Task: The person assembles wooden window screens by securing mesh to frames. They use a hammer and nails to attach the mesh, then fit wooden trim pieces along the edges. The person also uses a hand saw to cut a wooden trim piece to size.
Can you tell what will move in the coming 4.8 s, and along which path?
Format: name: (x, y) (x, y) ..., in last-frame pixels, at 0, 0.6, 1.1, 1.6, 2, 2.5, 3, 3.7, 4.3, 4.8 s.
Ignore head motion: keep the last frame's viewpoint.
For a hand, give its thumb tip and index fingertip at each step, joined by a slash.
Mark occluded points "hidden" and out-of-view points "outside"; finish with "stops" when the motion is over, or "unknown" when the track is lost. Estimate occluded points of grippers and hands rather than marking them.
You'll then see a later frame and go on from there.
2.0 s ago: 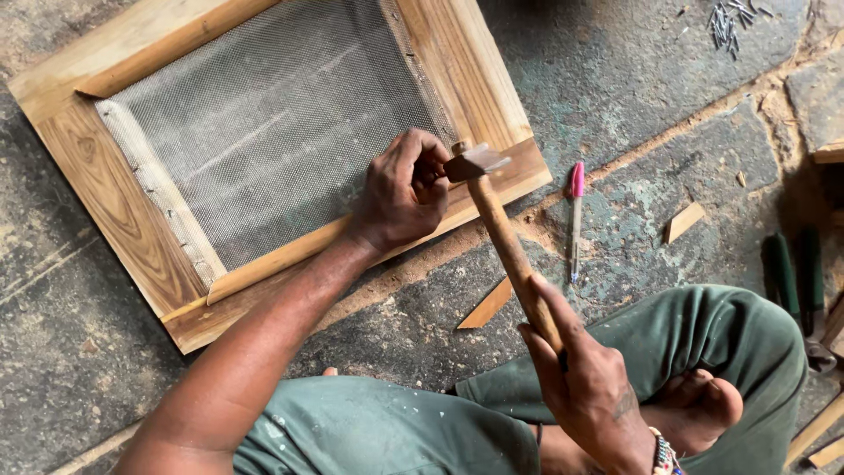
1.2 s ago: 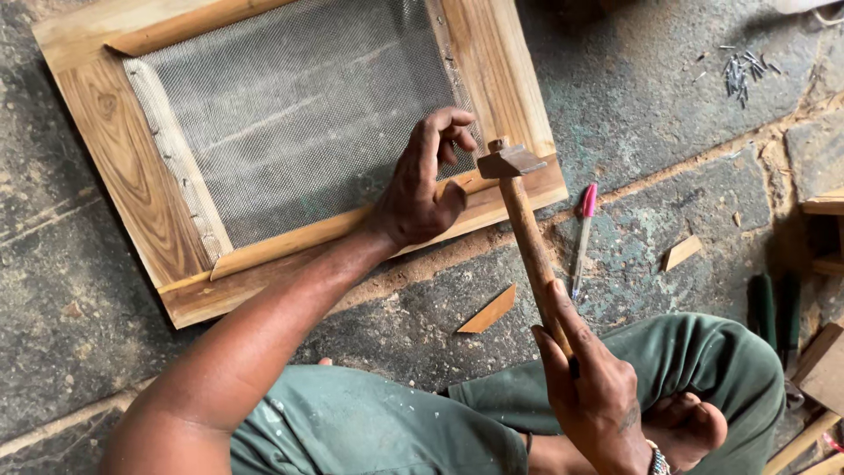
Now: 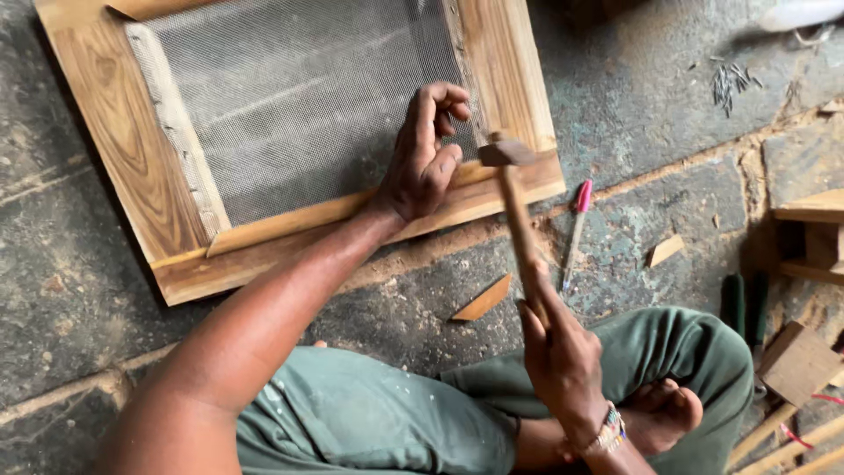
hammer with wooden handle: (522, 235) (519, 230) (516, 219) (600, 150) (535, 147) (522, 60) (481, 131) (616, 137) (475, 241) (449, 248)
small metal nail: hidden hidden hidden hidden hidden (641, 62) (685, 73) (377, 158) (387, 154) (389, 153)
left hand: (451, 155)/(461, 98) (450, 151)/(459, 96) (443, 150)/(452, 100) (429, 126)/(424, 94) (659, 55)/(674, 47) (635, 58)/(648, 48) (656, 76)/(655, 65) (368, 160)/(368, 152) (386, 163)/(383, 142) (391, 163)/(378, 137)
right hand: (525, 317)/(545, 279) (525, 312)/(540, 269) (531, 299)/(545, 257) (578, 188)/(585, 147) (517, 173)/(533, 137) (464, 163)/(483, 150) (449, 176)/(469, 141) (590, 200)/(589, 183) (490, 321)/(512, 269) (477, 327)/(476, 277)

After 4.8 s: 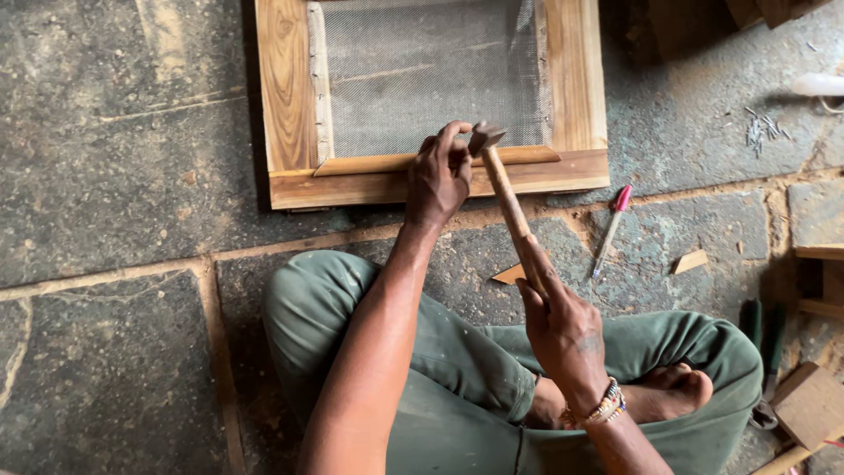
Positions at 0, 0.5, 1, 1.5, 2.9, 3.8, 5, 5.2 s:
hammer with wooden handle: (513, 214) (521, 216) (520, 221) (527, 249) (545, 283) (566, 260) (534, 236) (542, 260)
left hand: (466, 155)/(464, 129) (468, 151)/(465, 125) (441, 88)/(420, 48) (439, 114)/(418, 72) (451, 126)/(424, 78) (450, 125)/(422, 78) (445, 120)/(417, 80) (444, 115)/(416, 77)
right hand: (523, 287)/(532, 239) (532, 286)/(541, 241) (525, 289)/(534, 249) (528, 306)/(541, 269) (541, 322)/(556, 290) (561, 318)/(579, 285) (547, 312)/(561, 282) (542, 314)/(552, 285)

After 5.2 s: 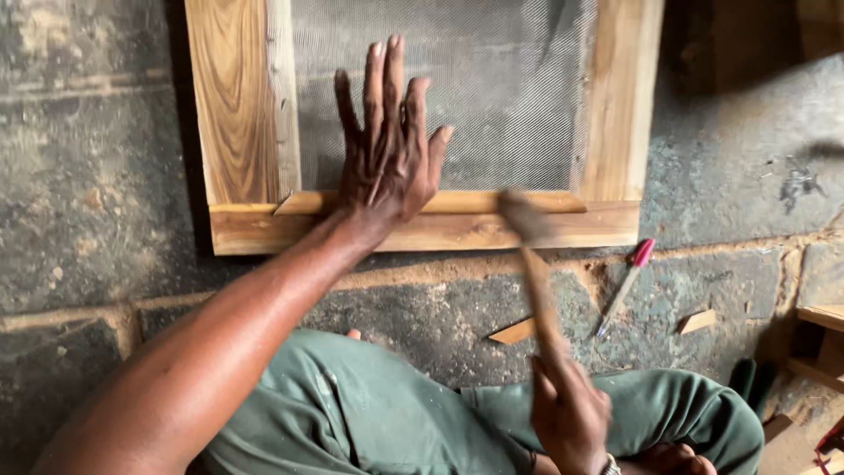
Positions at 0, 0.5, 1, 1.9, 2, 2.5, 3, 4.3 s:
hammer with wooden handle: (541, 298) (548, 272) (697, 175) (647, 150) (651, 151) (663, 160) (685, 193) (417, 248)
small metal nail: hidden hidden hidden (741, 164) (739, 163) (785, 187) (441, 153) (337, 172)
left hand: (447, 124)/(415, 69) (437, 123)/(418, 80) (472, 108)/(467, 78) (728, 163)/(735, 153) (727, 161)/(730, 154) (761, 179)/(757, 175) (427, 155)/(423, 134) (337, 163)/(331, 166)
right hand: (535, 358)/(550, 331) (548, 351)/(591, 313) (643, 272)/(641, 233) (574, 239)/(568, 254) (579, 239)/(572, 249) (608, 249)/(597, 225) (623, 257)/(629, 239) (443, 333)/(461, 286)

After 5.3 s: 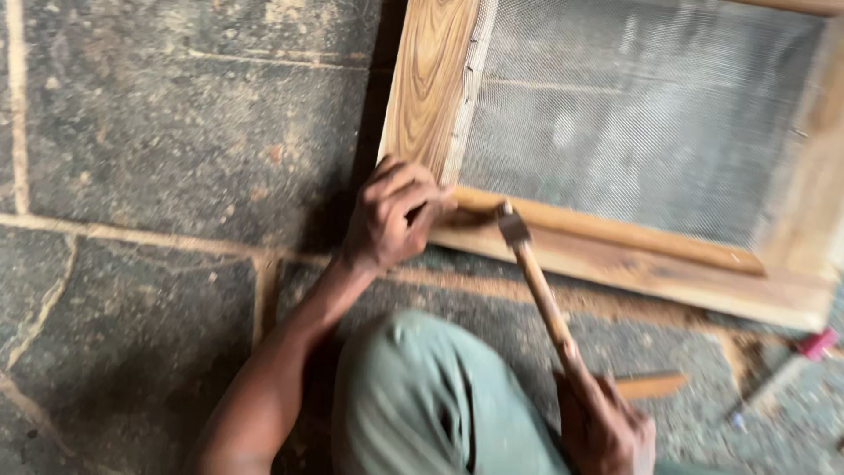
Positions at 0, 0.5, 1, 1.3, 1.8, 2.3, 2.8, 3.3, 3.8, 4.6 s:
hammer with wooden handle: (547, 303) (550, 329) (552, 354) (574, 311) (566, 283) (582, 260) (552, 264) (581, 263) (549, 261) (550, 268)
small metal nail: (454, 202) (465, 216) (465, 216) hidden hidden hidden hidden hidden hidden hidden
left hand: (439, 196)/(443, 196) (445, 230)/(448, 214) (443, 220)/(448, 215) (441, 198)/(452, 202) (457, 177)/(463, 188) (469, 177)/(457, 181) (468, 174)/(456, 181) (467, 176)/(459, 177) (470, 175)/(456, 173) (466, 174)/(452, 169)

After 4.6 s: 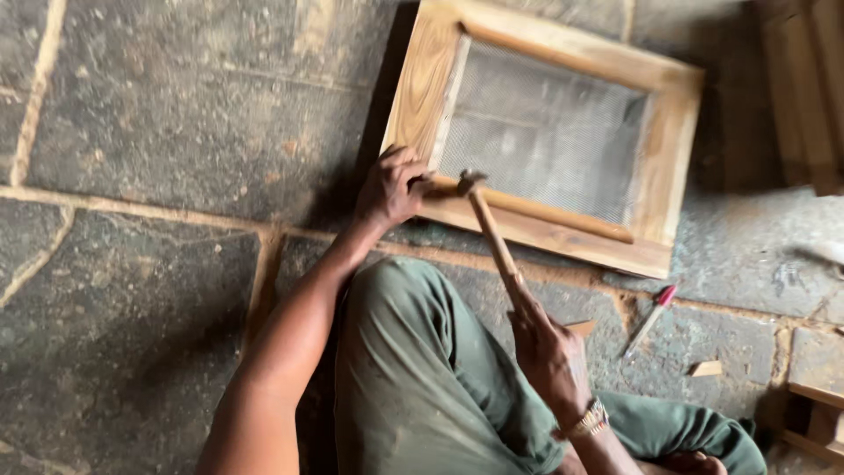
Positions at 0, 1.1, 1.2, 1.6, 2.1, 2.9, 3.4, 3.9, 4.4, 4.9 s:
hammer with wooden handle: (498, 247) (524, 367) stops
small wooden mesh screen frame: (543, 135) (526, 132) (521, 131) (501, 114) (507, 130) (590, 148) (591, 128) (586, 141) (590, 149) (590, 149)
left hand: (435, 180)/(423, 177) (505, 205)/(496, 209) (497, 204)/(486, 207) (486, 220)/(455, 209) (497, 229)/(462, 222) (523, 220)/(483, 185) (511, 190)/(465, 161) (507, 184)/(471, 160) (527, 312)/(529, 297) (528, 304)/(524, 284)
right hand: (514, 322)/(521, 284) (595, 234)/(636, 237) (583, 243)/(611, 244) (619, 174)/(644, 158) (653, 140)/(666, 124) (648, 267)/(707, 238) (626, 257)/(653, 240) (641, 291)/(660, 289) (632, 323)/(654, 311) outside

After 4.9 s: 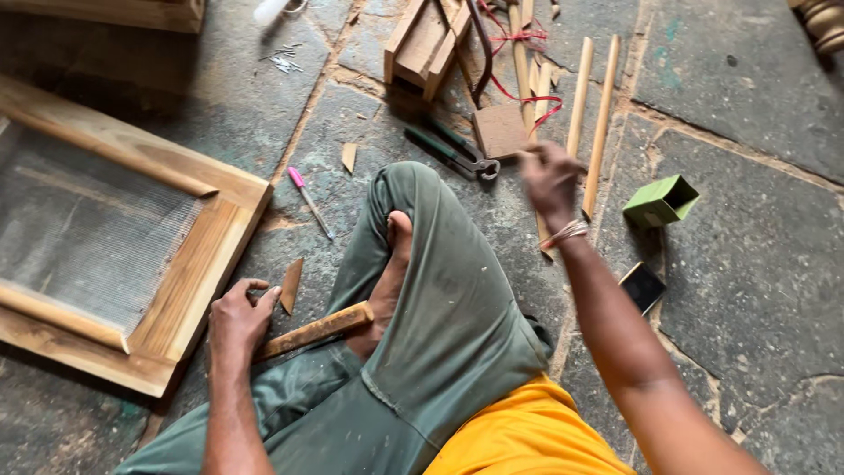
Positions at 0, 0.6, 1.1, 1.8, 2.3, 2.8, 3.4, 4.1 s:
wooden trim strip: (576, 121) (586, 129) (595, 133) (531, 163) (152, 218) outside outside outside
wooden trim strip: (601, 127) (602, 125) (609, 111) hidden hidden hidden hidden hidden
left hand: (277, 290)/(263, 285) (264, 297)/(252, 295) (263, 294)/(253, 292) (275, 277)/(264, 273) (244, 250)/(257, 242) outside outside outside
right hand: (522, 154)/(524, 152) (567, 185)/(580, 190) (574, 190)/(588, 192) (512, 164)/(511, 159) (290, 266)/(282, 252) (169, 337)/(95, 302) (136, 365)/(68, 327) (145, 356)/(81, 318)

